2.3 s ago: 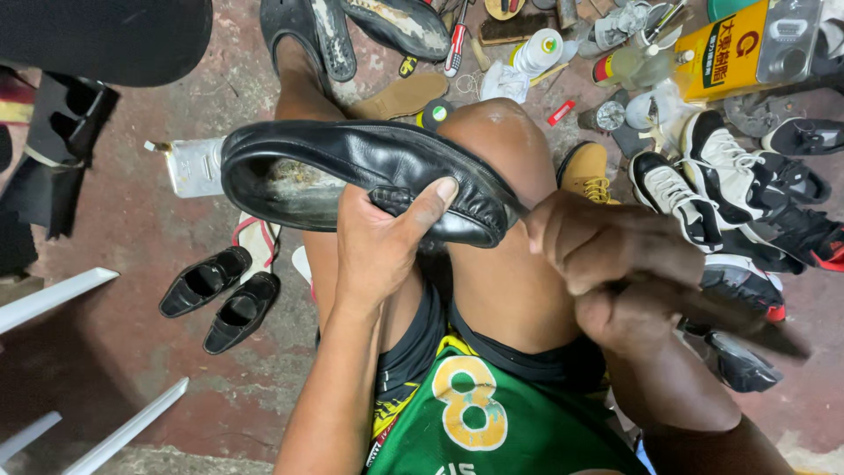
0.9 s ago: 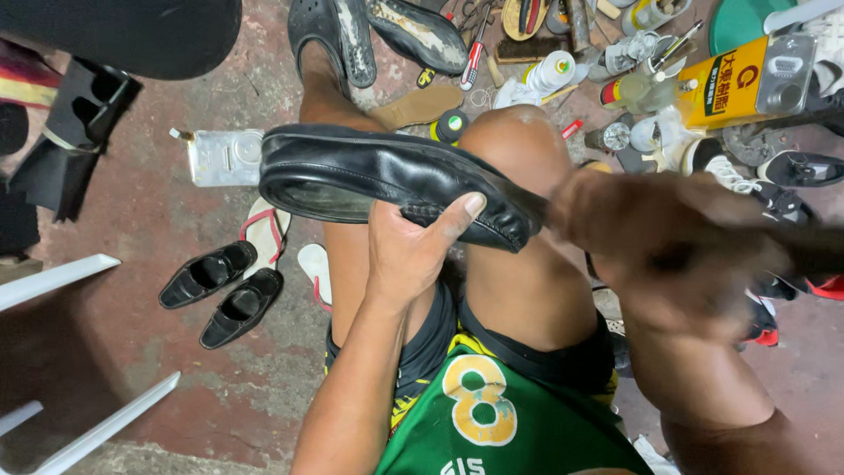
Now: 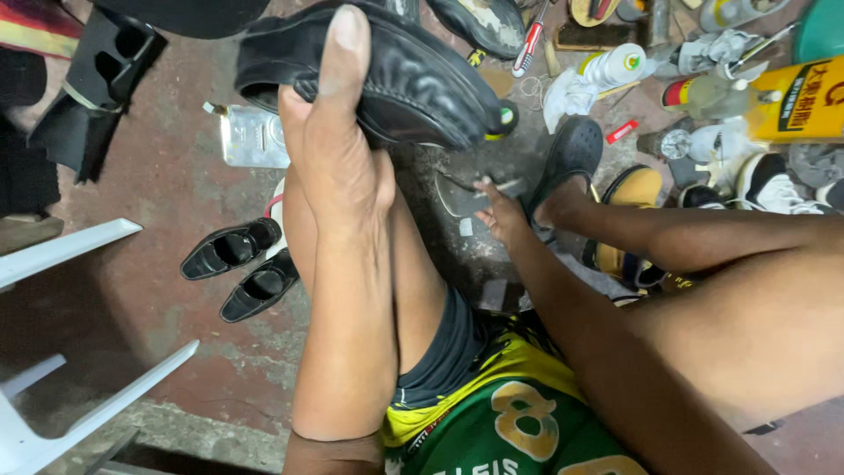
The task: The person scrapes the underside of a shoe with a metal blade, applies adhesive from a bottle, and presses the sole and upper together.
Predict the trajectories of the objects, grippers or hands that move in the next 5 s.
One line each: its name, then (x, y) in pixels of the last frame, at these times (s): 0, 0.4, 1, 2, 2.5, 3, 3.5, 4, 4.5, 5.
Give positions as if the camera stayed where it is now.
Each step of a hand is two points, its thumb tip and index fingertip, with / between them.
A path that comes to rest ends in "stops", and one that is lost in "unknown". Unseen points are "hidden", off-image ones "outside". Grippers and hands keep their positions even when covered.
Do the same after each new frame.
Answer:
black leather loafer: (369, 79) (360, 58) (399, 122) (410, 140) (415, 138) (433, 140) (432, 143) (447, 137) (451, 148) (435, 143)
long metal blade: (468, 187) (495, 205) (495, 205) (495, 205) (495, 205) hidden hidden hidden hidden hidden
left hand: (344, 37)/(351, 32) (368, 25)/(357, 21) (416, 86)/(408, 69) (474, 147)/(461, 117) (482, 158)/(471, 119) (454, 167)/(441, 110) (476, 183)/(474, 118) (495, 177)/(485, 132) (515, 185)/(508, 118) (515, 164)/(517, 140)
right hand: (484, 171)/(471, 176) (489, 182)/(478, 191) (519, 140)/(501, 100) (505, 124)/(526, 133) (512, 92)/(506, 128) (534, 162)/(545, 150) (565, 99)/(561, 156) (533, 142)/(554, 146) (568, 97)/(564, 142) (547, 139)/(536, 137)

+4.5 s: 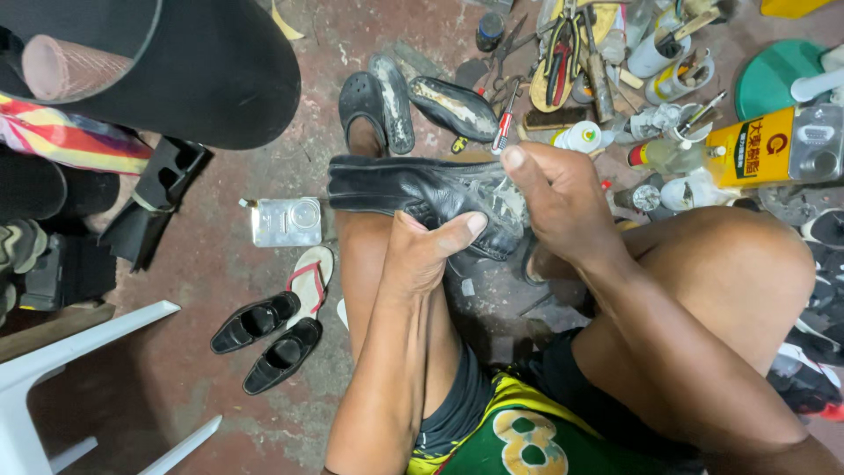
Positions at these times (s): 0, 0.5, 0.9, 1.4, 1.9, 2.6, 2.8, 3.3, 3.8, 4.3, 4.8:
black leather loafer: (429, 198) (416, 196) (411, 189) (416, 177) (425, 189) (422, 182) (429, 196) (430, 183) (428, 207) (422, 195) (414, 224)
left hand: (481, 222)/(471, 173) (479, 206)/(479, 189) (483, 205)/(475, 173) (425, 169)/(439, 172) (421, 178)/(438, 154) (446, 185)/(451, 158) (437, 203)/(441, 155) (469, 200)/(474, 181) (436, 189)/(423, 149) (448, 196)/(442, 168) (430, 204)/(438, 192)
right hand: (509, 154)/(516, 187) (500, 185)/(494, 185) (502, 150)/(506, 161) (472, 198)/(487, 176) (488, 163)/(493, 191) (468, 165)/(479, 176) (477, 171)/(481, 196) (463, 181)/(475, 167) (470, 183)/(476, 179) (453, 186)/(447, 154) (443, 182)/(431, 165)

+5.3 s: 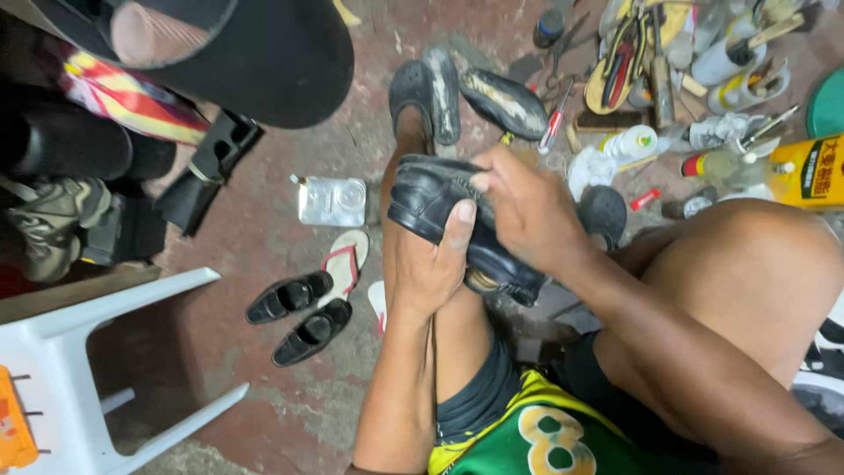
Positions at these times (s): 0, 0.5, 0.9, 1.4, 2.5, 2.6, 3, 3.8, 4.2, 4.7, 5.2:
black leather loafer: (455, 218) (438, 209) (476, 220) (469, 221) (491, 160) (486, 159) (452, 160) (369, 190) (344, 181) (338, 181) (338, 201)
long metal blade: hidden hidden hidden hidden hidden hidden hidden (515, 240) (515, 240) (509, 243) (503, 196)
left hand: (469, 202)/(474, 185) (454, 192)/(462, 184) (498, 225)/(494, 216) (442, 208)/(455, 187) (526, 166)/(533, 170) (528, 167)/(534, 179) (516, 159)/(522, 161) (391, 179)/(415, 179) (383, 180)/(400, 180) (358, 188)/(384, 194) (341, 209)/(373, 206)
right hand: (480, 171)/(472, 162) (459, 177)/(443, 169) (478, 146)/(470, 171) (468, 177)/(447, 167) (560, 174)/(542, 134) (556, 168)/(536, 135) (558, 133)/(527, 144) (478, 174)/(475, 180) (505, 241)/(504, 251) (518, 234)/(523, 246) (520, 172)/(513, 174)

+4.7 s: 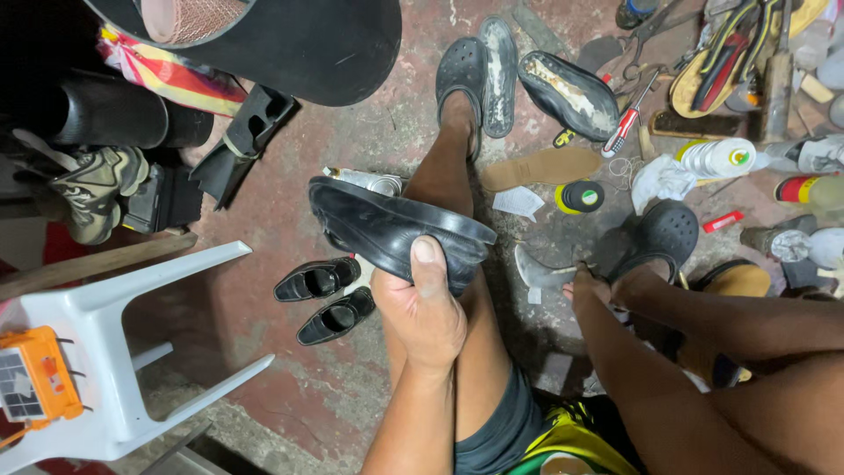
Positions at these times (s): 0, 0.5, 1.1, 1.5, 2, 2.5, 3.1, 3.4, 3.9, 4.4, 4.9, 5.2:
black leather loafer: (398, 231) (399, 266) (590, 347) (689, 313) (676, 296) (671, 303) (645, 304) (651, 305) (645, 310) (657, 297) (662, 295) (639, 292)
long metal blade: (564, 270) (575, 238) outside outside hidden hidden hidden hidden hidden hidden outside hidden
left hand: (422, 244)/(448, 248) (400, 277)/(437, 274) (686, 394)/(689, 395) (811, 387)/(780, 387) (772, 364)/(746, 374) (774, 382)/(755, 384) (760, 387)/(745, 383) (762, 385)/(745, 384) (772, 401)/(763, 392) (760, 380)/(732, 385) (757, 380)/(734, 383) (715, 338)/(701, 363)
right hand: (574, 257)/(577, 269) (595, 203)/(585, 203) outside outside outside outside outside outside outside outside outside outside

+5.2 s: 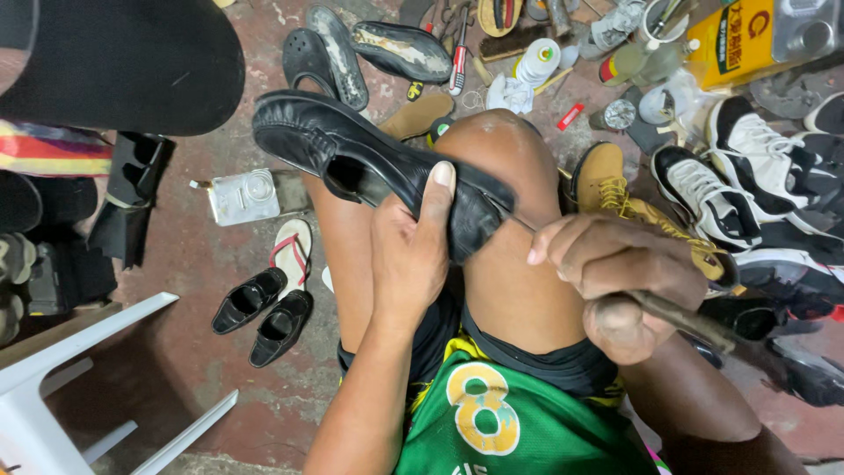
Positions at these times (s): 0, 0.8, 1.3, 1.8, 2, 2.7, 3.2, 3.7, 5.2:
black leather loafer: (382, 165) (381, 172) (379, 168) (379, 174) (380, 169) (342, 191) (329, 171) (371, 165) (266, 246)
long metal blade: (626, 290) (572, 329) (640, 232) (553, 286) (604, 231) (532, 231) (461, 130) (494, 80) (427, 176)
left hand: (448, 178)/(462, 206) (460, 190)/(470, 211) (459, 192)/(468, 214) (464, 199)/(475, 212) (463, 199)/(476, 209) (400, 203)/(424, 204) (409, 184)/(413, 162) (443, 181)/(442, 182) (309, 221)/(323, 219)
right hand: (613, 305)/(585, 285) (512, 373)/(539, 301) (666, 215)/(610, 223) (472, 300)/(506, 263) (565, 243)/(542, 233) (485, 294)/(518, 192) (421, 157)/(433, 142) (471, 92)/(468, 117) (410, 177)/(397, 173)

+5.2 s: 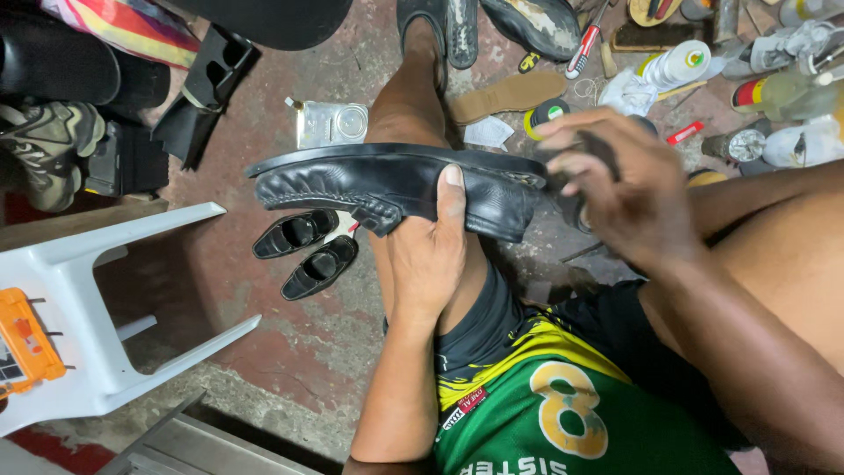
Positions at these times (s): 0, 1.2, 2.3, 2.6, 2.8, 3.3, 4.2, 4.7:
black leather loafer: (396, 187) (539, 195) (525, 177) (522, 185) (522, 178) (525, 176) (516, 178) (525, 171)
long metal blade: (593, 158) (778, 348) (793, 382) (822, 328) outside (836, 364) (824, 344) (832, 242)
left hand: (453, 173)/(455, 175) (589, 215)/(605, 256) (593, 196)/(594, 201) (593, 200)/(592, 207) (589, 196)/(590, 202) (584, 196)/(585, 211) (576, 196)/(579, 203) (575, 189)/(585, 189)
right hand: (576, 155)/(555, 147) outside (722, 447)/(712, 360) (779, 368)/(728, 305) outside/(767, 262) (828, 402)/(726, 331) (775, 350)/(712, 312) outside/(784, 260)

